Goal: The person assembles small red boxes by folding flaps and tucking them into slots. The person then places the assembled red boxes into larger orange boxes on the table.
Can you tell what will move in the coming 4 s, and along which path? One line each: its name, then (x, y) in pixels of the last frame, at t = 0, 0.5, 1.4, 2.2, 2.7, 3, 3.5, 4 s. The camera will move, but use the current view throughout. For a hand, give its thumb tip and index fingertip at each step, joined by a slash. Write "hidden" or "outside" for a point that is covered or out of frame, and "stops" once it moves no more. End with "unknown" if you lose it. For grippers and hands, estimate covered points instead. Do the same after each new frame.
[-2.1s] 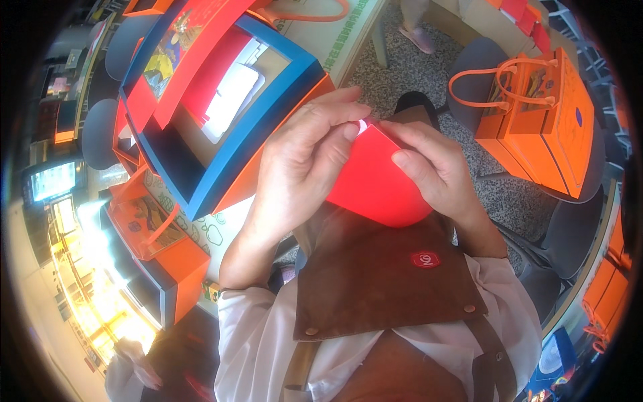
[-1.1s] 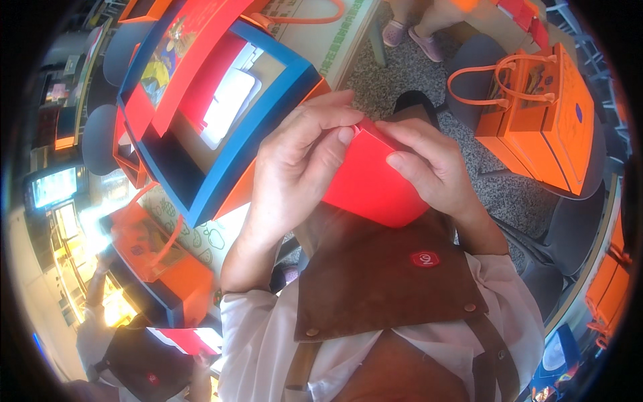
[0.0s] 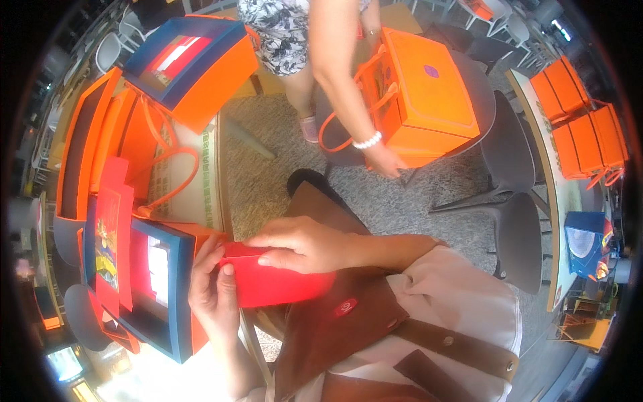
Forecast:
small red box: (273, 276) (282, 279) (301, 295) (304, 281) stops
left hand: (228, 266)/(221, 250) (264, 276)/(233, 243) (273, 282)/(263, 258) (292, 277)/(275, 255) (293, 270)/(283, 249) unknown
right hand: (267, 264)/(251, 245) (291, 255)/(273, 237) (289, 255)/(284, 252) (308, 226)/(303, 229) (317, 226)/(311, 227) (312, 226)/(306, 227) (309, 228)/(299, 226) (304, 234)/(296, 233)

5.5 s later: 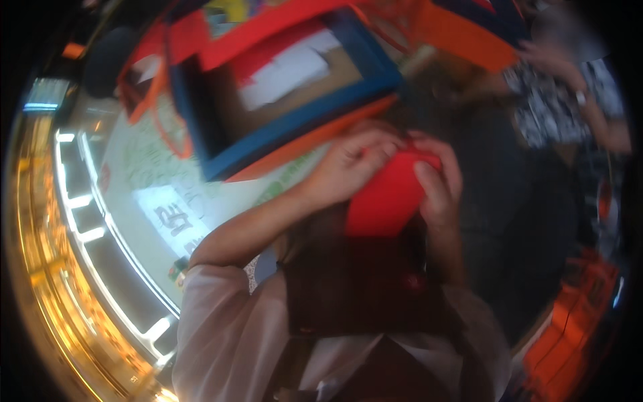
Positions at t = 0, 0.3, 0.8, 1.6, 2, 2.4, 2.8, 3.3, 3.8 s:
small red box: (388, 193) (387, 195) (387, 195) (391, 209) (393, 225) (399, 205) (401, 158) (373, 166) (278, 215)
small green cigarette pack: (179, 270) (179, 270) (179, 270) (179, 270) (179, 270) (179, 270) (179, 270) (186, 233) (183, 252)
left hand: (391, 151)/(403, 149) (386, 161)/(395, 158) (382, 164)/(392, 160) (398, 183)/(400, 167) (405, 209)/(402, 181) (318, 248)/(297, 206) (171, 274)/(156, 275) (201, 228)/(174, 223) (158, 258)/(156, 249)
right hand: (421, 165)/(417, 147) (409, 181)/(411, 162) (413, 174)/(406, 166) (430, 182)/(429, 156) (410, 223)/(420, 181) (402, 222)/(407, 166) (413, 177)/(409, 121) (398, 191)/(396, 145) (301, 230)/(285, 177)

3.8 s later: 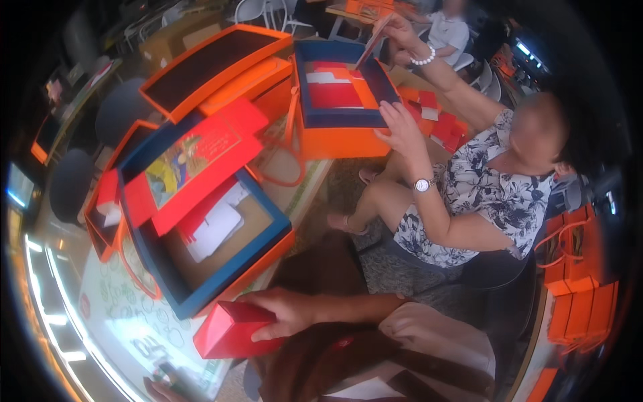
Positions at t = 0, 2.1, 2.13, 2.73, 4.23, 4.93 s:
small red box: (236, 331) (269, 297) (269, 296) hidden hidden hidden
small green cigarette pack: (171, 377) (161, 347) stops
right hand: (259, 338)/(232, 300) (290, 311)/(283, 272) (289, 311)/(283, 272) unknown

